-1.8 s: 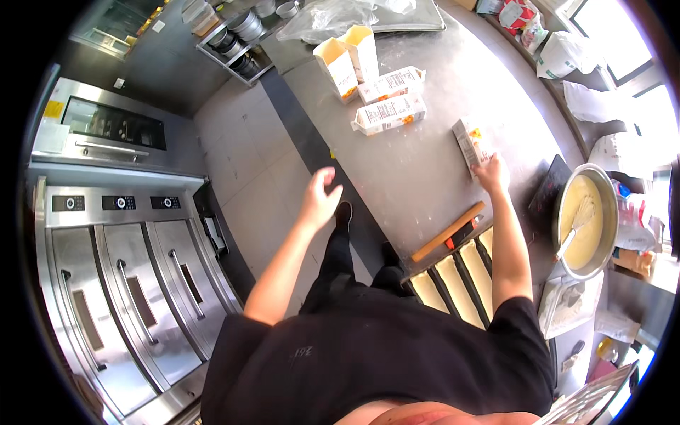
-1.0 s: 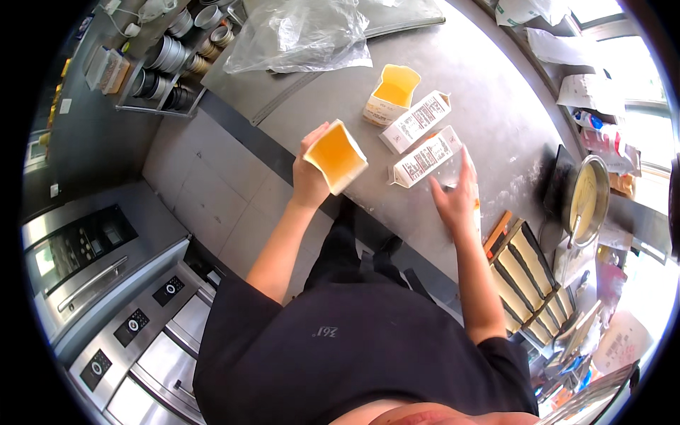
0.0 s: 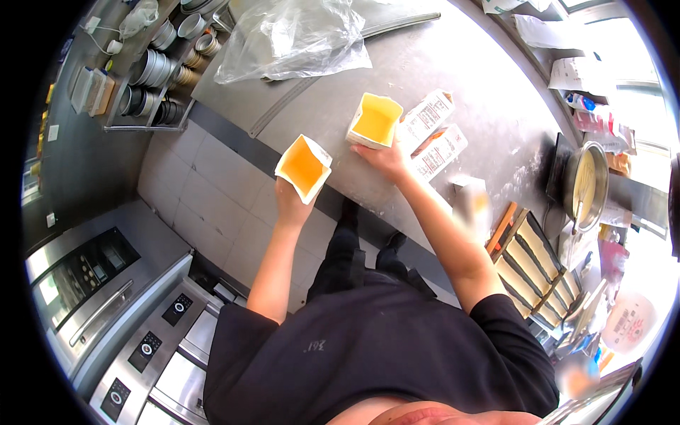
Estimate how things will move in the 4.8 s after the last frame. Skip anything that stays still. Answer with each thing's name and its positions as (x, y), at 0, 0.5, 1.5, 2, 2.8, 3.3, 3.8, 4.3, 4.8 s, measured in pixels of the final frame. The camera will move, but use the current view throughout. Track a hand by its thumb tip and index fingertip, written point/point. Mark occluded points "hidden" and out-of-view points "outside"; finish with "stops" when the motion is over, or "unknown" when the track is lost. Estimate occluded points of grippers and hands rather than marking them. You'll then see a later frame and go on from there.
open carton of yellow egg mixture: (303, 170) (291, 163) (532, 334) (543, 349) (566, 340) (568, 350) (580, 341) (581, 333) (576, 331)
open carton of yellow egg mixture: (374, 121) (378, 140) (519, 382) (534, 373) (570, 329) stops
left hand: (321, 174)/(312, 161) (315, 174)/(300, 151) (516, 339)/(524, 330) (533, 354)/(542, 343) (556, 342)/(561, 336) (561, 353)/(565, 346) (574, 351)/(579, 343) (565, 340)/(565, 336) (530, 336)/(526, 336)
right hand: (355, 144)/(375, 112) (356, 160)/(377, 145) (506, 368)/(510, 372) (523, 366)/(524, 369) (560, 324)/(564, 324) (561, 333)/(571, 325) (569, 350)/(578, 340) (575, 344)/(582, 335) (574, 341)/(578, 332)

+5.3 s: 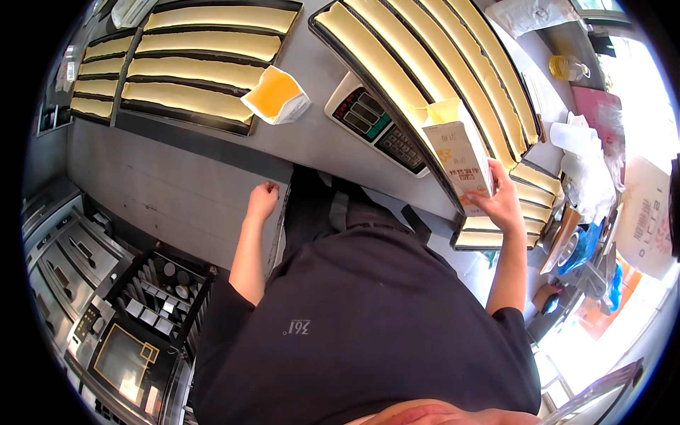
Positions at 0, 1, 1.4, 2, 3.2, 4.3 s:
open carton of yellow egg mixture: (458, 156) (462, 162) (463, 163) (463, 165) (466, 169) (481, 165)
left hand: (276, 187)/(276, 189) (273, 203)/(275, 205) (270, 209)/(272, 211) (272, 206)/(274, 208) stops
right hand: (467, 196)/(478, 164) (472, 198)/(485, 168) (474, 198)/(486, 168) stops

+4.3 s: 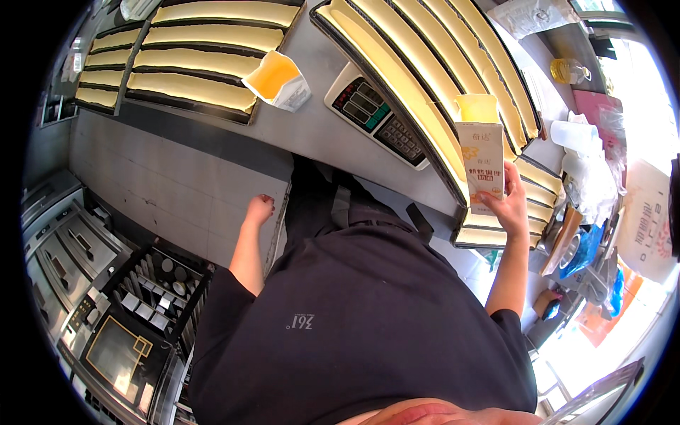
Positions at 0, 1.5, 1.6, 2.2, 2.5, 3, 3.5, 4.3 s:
open carton of yellow egg mixture: (480, 153) (425, 190) (414, 187) (328, 154) (338, 160) (345, 157) stops
left hand: (272, 198)/(273, 200) outside outside (306, 3)/(304, 1) (309, 7)/(307, 5) (318, 8)/(316, 7) (315, 5)/(313, 5) (328, 7)/(329, 3)
right hand: (478, 195)/(491, 162) (410, 219)/(436, 193) (404, 215)/(430, 190) (336, 164)/(354, 135) (361, 175)/(366, 155) (354, 3)/(357, 0) (342, 2)/(346, 1) outside

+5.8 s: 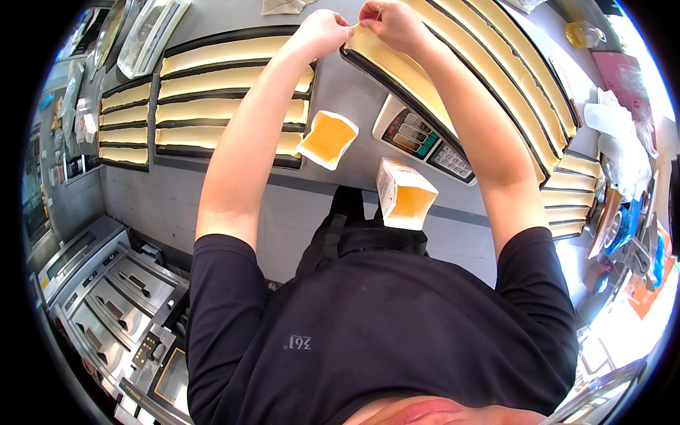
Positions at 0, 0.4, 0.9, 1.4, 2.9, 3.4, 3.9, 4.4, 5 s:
left hand: (350, 34)/(345, 34) (345, 33)/(341, 31) (346, 33)/(344, 33) (349, 34)/(345, 34) (251, 114)/(261, 104) (309, 53)/(307, 44) (348, 40)/(337, 40) (342, 39)/(340, 41) (348, 29)/(344, 37)
right hand: (360, 21)/(362, 18) (357, 21)/(359, 18) (362, 24)/(357, 22) (358, 26)/(352, 24) (419, 219)/(433, 175) (400, 196)/(423, 155) (417, 204)/(430, 160) (419, 199)/(423, 158) (419, 202)/(423, 163)

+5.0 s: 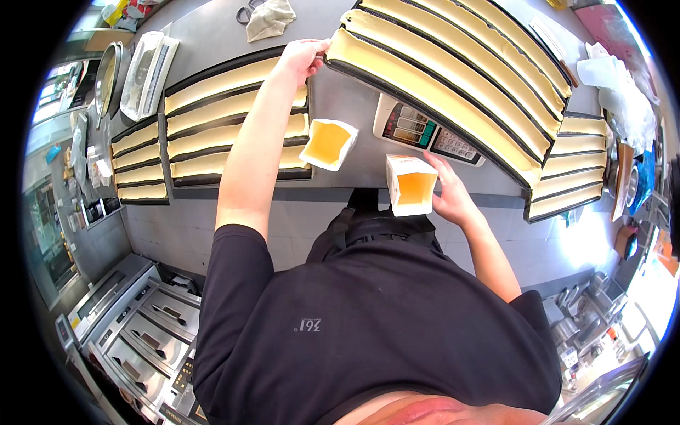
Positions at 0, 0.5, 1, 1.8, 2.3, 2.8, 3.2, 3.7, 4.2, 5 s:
open carton of yellow egg mixture: (410, 185) (411, 185) (434, 185) (557, 197) (554, 204) (554, 206) (552, 205) (551, 201) (550, 196) (566, 197)
left hand: (330, 40)/(328, 47) (328, 30)/(330, 41) (252, 66)/(263, 62) (371, 182)/(360, 162) stops
right hand: (429, 191)/(426, 152) (413, 194)/(419, 151) (425, 202)/(431, 165) (559, 208)/(561, 174) (560, 215)/(560, 181) (558, 217)/(559, 186) (557, 214)/(559, 184) (558, 210)/(557, 178) (558, 207)/(558, 175) (566, 214)/(567, 176)

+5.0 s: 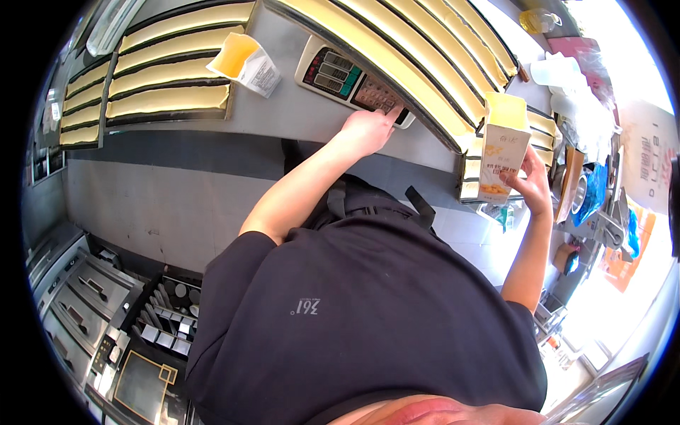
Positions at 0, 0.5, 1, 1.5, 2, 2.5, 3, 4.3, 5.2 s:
open carton of yellow egg mixture: (503, 149) (504, 144) (492, 127) (484, 113) (479, 104) (476, 96) (474, 91) (471, 82) (473, 84)
left hand: (388, 131)/(395, 107) (380, 131)/(377, 114) (291, 140)/(282, 127) (294, 145)/(283, 128) stops
right hand: (504, 177)/(505, 140) (508, 166)/(508, 133) (501, 143)/(500, 117) (493, 127)/(493, 105) (489, 117)/(488, 95) (486, 109)/(484, 86) (485, 103)/(481, 81) (483, 93)/(479, 72) (483, 93)/(481, 73)

